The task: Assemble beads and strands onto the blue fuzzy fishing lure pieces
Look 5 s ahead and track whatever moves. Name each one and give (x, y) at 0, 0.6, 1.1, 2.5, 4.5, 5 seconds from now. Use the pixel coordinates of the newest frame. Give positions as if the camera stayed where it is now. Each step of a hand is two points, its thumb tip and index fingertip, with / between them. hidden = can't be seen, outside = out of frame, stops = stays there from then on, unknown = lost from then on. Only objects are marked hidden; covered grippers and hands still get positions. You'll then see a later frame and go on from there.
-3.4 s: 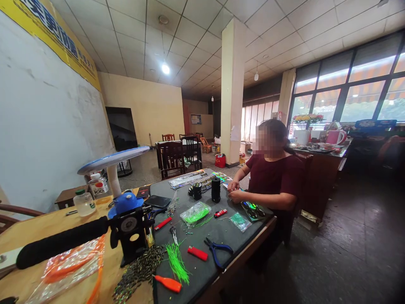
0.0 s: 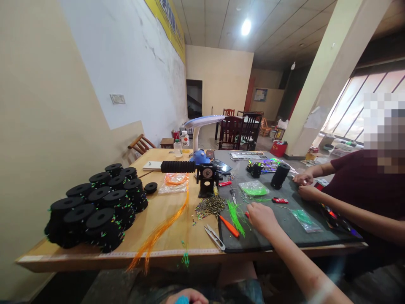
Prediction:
blue fuzzy lure pieces: hidden (196, 281) (193, 274) (196, 252) (200, 252) (199, 251)
red lighter: (247, 215) (247, 215) (247, 215) (229, 266) (226, 266) (230, 266)
right hand: (252, 213)/(250, 214) (245, 230)/(246, 233) (221, 278)/(221, 282) (227, 243)/(217, 277) (221, 242)/(215, 271) (225, 240)/(219, 271)

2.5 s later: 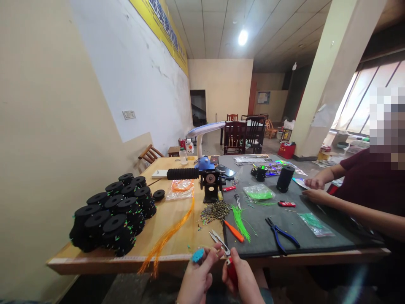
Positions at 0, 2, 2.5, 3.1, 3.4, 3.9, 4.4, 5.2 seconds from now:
blue fuzzy lure pieces: (199, 255) (203, 256) (202, 254) (204, 258) (205, 259) (205, 258) (203, 262) (206, 263)
red lighter: (232, 270) (227, 268) (229, 268) (247, 246) (258, 224) stops
left hand: (216, 248)/(215, 256) (221, 249)/(219, 255) (219, 248)/(218, 254) (221, 254)/(219, 258) (222, 255)/(220, 258) (222, 258)/(220, 259) (221, 262)/(218, 262) (225, 266)/(223, 262)
right hand: (230, 248)/(222, 282) (223, 246)/(219, 276) (228, 244)/(223, 276) (251, 242)/(244, 250) (261, 226)/(260, 227) (251, 233)/(250, 227) (251, 254)/(247, 254) (258, 234)/(256, 237)

